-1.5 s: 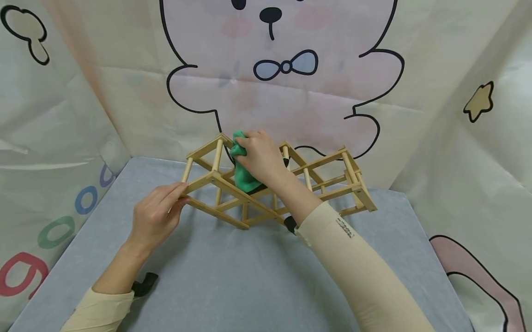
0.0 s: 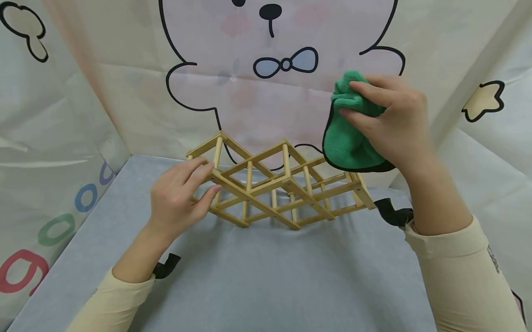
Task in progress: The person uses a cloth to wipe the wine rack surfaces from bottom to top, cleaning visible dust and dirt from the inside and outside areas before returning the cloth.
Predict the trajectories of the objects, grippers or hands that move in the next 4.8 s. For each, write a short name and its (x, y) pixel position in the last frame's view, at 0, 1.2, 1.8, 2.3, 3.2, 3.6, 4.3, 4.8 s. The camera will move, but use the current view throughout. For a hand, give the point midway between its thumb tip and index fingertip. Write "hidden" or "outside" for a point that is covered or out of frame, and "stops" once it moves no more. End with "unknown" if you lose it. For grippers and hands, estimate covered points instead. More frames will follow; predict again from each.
wooden wine rack: (278, 185) (278, 185) (278, 184) (278, 184) (270, 191) stops
green cleaning cloth: (353, 127) (408, 207) (408, 226) (408, 229) (403, 232) (399, 231) (386, 245) (366, 262)
left hand: (219, 174) (300, 179) (298, 182) (290, 176) (260, 175) (252, 176) (251, 177) (252, 182)
right hand: (349, 96) (412, 183) (410, 202) (412, 206) (408, 211) (403, 212) (392, 234) (368, 254)

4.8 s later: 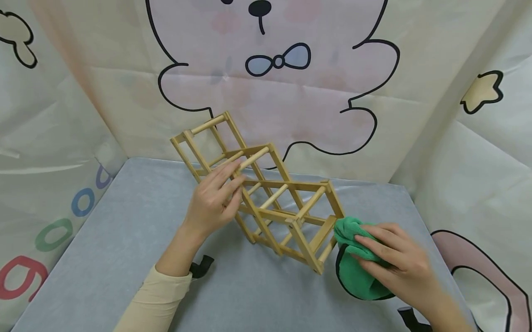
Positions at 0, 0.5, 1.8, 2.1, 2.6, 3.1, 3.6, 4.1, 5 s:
green cleaning cloth: (360, 261) (342, 273) (351, 228) (348, 217) (336, 219) (326, 236) (327, 250) (345, 273) (369, 256)
right hand: (362, 254) (338, 269) (352, 209) (350, 197) (334, 203) (322, 232) (321, 245) (335, 263) (364, 242)

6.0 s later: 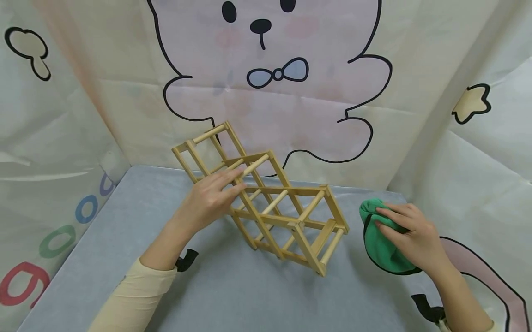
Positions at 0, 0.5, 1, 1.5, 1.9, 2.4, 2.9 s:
left hand: (245, 190) (246, 187) (258, 184) (271, 184) (274, 188) (274, 192) unknown
right hand: (380, 219) (387, 216) (390, 216) (391, 214) (388, 212) (379, 215) unknown

